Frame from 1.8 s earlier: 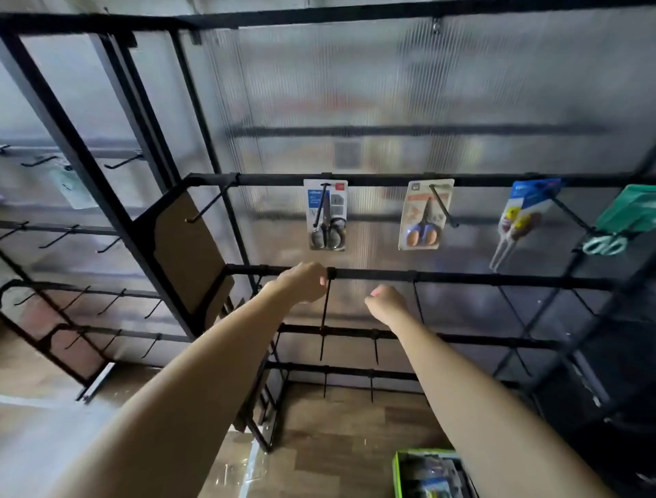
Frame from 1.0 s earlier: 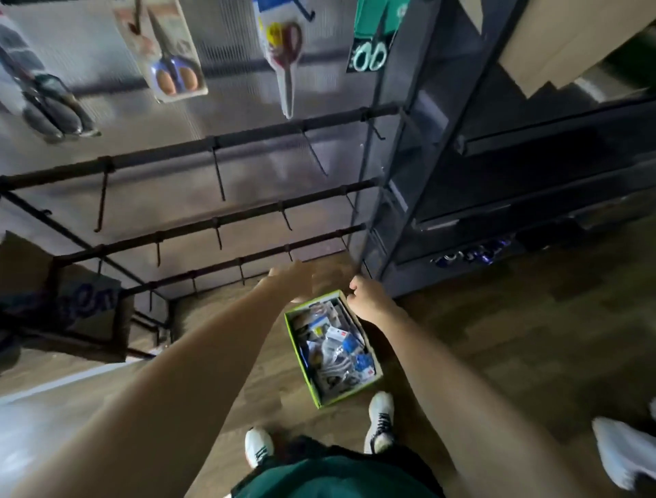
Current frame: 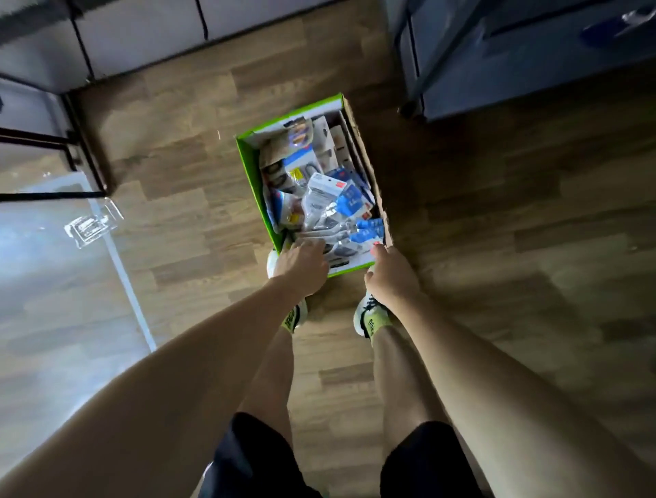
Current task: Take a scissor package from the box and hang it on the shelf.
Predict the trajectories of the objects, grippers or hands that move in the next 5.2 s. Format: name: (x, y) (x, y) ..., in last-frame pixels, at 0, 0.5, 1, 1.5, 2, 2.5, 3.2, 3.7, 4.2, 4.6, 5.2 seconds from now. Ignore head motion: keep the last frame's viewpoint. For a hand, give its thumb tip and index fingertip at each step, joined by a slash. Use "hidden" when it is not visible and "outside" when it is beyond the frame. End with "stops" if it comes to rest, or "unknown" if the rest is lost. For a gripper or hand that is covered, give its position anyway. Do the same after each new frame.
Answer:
grey scissors in blue-white pack: hidden hidden (331, 244) (322, 241) (275, 212) hidden hidden hidden hidden hidden hidden
grey scissors in blue-white pack: (351, 238) (351, 238) (354, 239) (342, 245) (327, 230) hidden hidden hidden hidden hidden hidden
left hand: (326, 259)/(321, 247) (337, 243)/(335, 230) (343, 248)/(345, 243) (307, 250)/(313, 232) (267, 221)/(265, 218) unknown
right hand: (370, 270)/(373, 248) (363, 245)/(364, 228) (369, 237)/(367, 224) (362, 238)/(364, 233) (339, 217)/(337, 213) unknown

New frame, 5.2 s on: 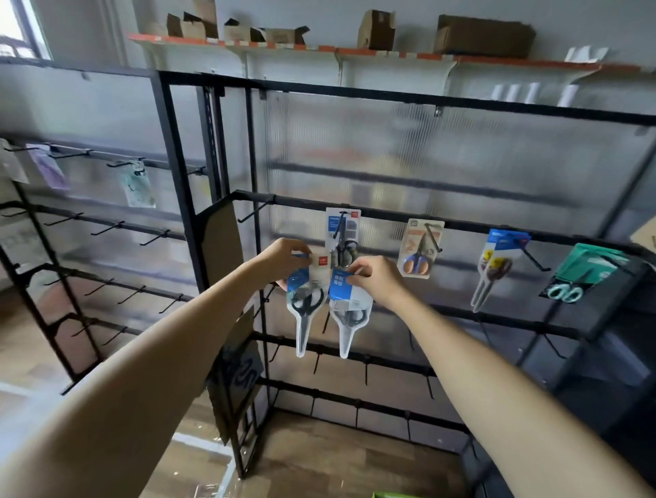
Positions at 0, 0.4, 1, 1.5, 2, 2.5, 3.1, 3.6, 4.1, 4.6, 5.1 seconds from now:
grey scissors in blue-white pack: (305, 296) (273, 281) (222, 253) (216, 246) (217, 247) (234, 230) (244, 218) (235, 205) hidden hidden hidden
grey scissors in blue-white pack: (350, 306) (318, 294) (278, 282) (269, 265) (273, 267) (267, 270) (265, 255) (233, 256) (240, 253) (237, 248) (247, 243)
left hand: (310, 261)/(311, 260) (272, 245)/(271, 246) (230, 222)/(234, 223) (243, 214)/(237, 214) (243, 217)/(237, 215) (257, 206)/(254, 206) (258, 198)/(253, 196) (244, 191)/(243, 191) (238, 187)/(241, 191) (244, 191)/(245, 195) (238, 197)/(243, 200)
right hand: (346, 281)/(345, 276) (319, 258)/(318, 255) (279, 244)/(276, 243) (270, 232)/(268, 231) (273, 234)/(271, 233) (272, 236)/(268, 233) (269, 224)/(262, 222) (237, 219)/(236, 222) (244, 216)/(238, 217) (236, 214)/(235, 216) (249, 209)/(252, 214)

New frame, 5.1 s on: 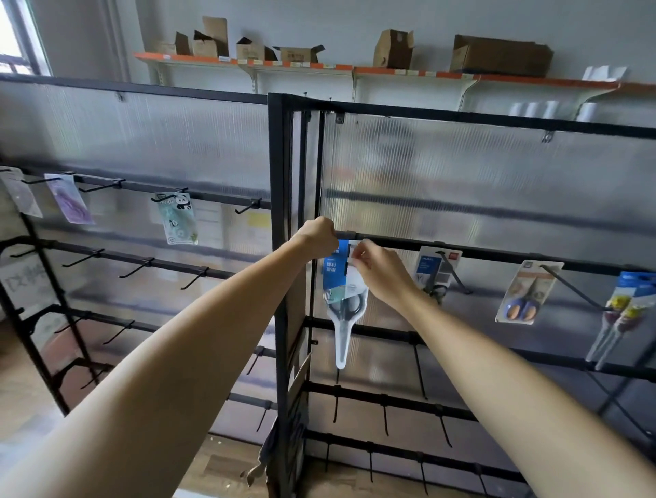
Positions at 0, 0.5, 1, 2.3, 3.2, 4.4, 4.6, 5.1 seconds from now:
grey scissors in blue-white pack: (345, 298) (345, 272) (345, 266) stops
left hand: (327, 240)/(330, 243) (331, 248)/(329, 249) (361, 357)/(357, 351) outside outside outside outside outside
right hand: (350, 257)/(353, 263) (367, 242)/(367, 248) (399, 369)/(406, 362) outside outside outside outside outside

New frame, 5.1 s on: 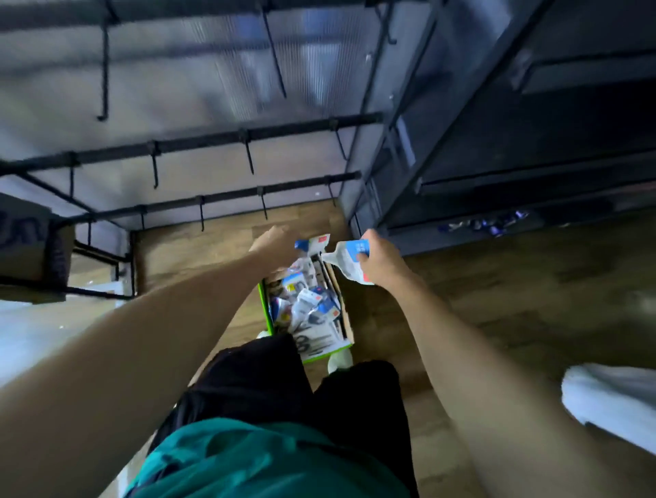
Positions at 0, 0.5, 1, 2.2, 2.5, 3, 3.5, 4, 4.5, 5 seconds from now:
grey scissors in blue-white pack: (313, 252) (281, 163) (2, 178) hidden hidden hidden outside hidden hidden hidden
grey scissors in blue-white pack: (351, 260) (382, 149) (131, 124) outside hidden hidden hidden hidden hidden hidden
left hand: (303, 252)/(302, 244) (259, 153)/(265, 147) outside unknown
right hand: (362, 254)/(364, 248) (382, 149)/(372, 120) (103, 59)/(49, 22) unknown

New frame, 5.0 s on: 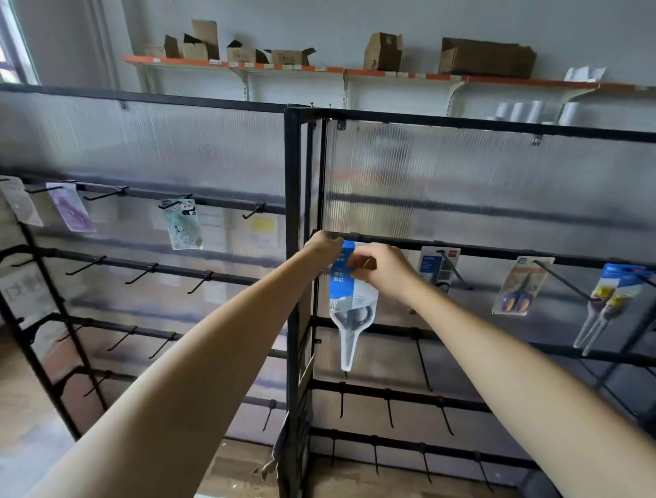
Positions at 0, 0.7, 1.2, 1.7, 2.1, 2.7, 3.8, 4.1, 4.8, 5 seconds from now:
grey scissors in blue-white pack: (352, 308) (351, 308) (348, 284) (348, 283) (345, 273) stops
left hand: (339, 238)/(338, 245) (341, 239)/(337, 247) (337, 243)/(334, 248) (330, 263)/(329, 261) (345, 321)/(344, 323) (466, 463)/(467, 455) outside outside outside outside
right hand: (356, 274)/(348, 269) (363, 269)/(343, 265) (361, 259)/(359, 256) (366, 257)/(371, 256) (392, 336)/(396, 335) outside outside outside outside outside

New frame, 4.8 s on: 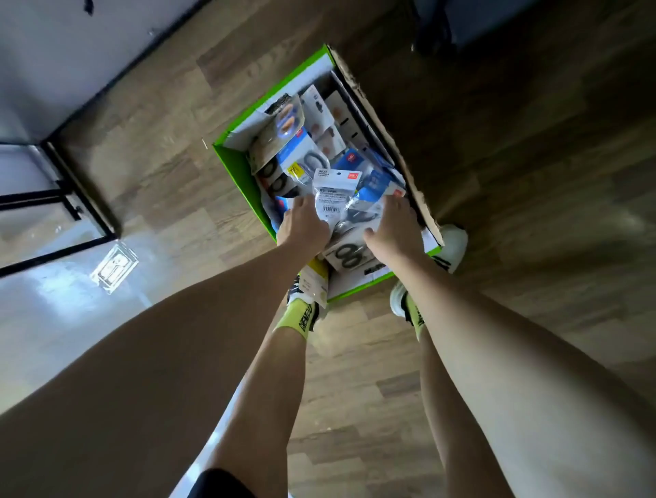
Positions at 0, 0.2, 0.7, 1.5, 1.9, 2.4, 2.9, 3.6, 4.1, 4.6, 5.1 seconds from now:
red scissors pack with yellow label: (286, 208) (298, 207) (303, 227) (30, 404) hidden hidden hidden hidden hidden hidden hidden
grey scissors in blue-white pack: (366, 201) (363, 200) (348, 221) (199, 324) hidden hidden hidden hidden hidden hidden hidden
left hand: (316, 221)/(314, 206) (307, 208)/(298, 182) (286, 229)/(291, 225) (52, 355)/(58, 337) unknown
right hand: (368, 225)/(385, 199) (370, 204)/(391, 181) (368, 218)/(374, 209) (254, 343)/(250, 281) unknown

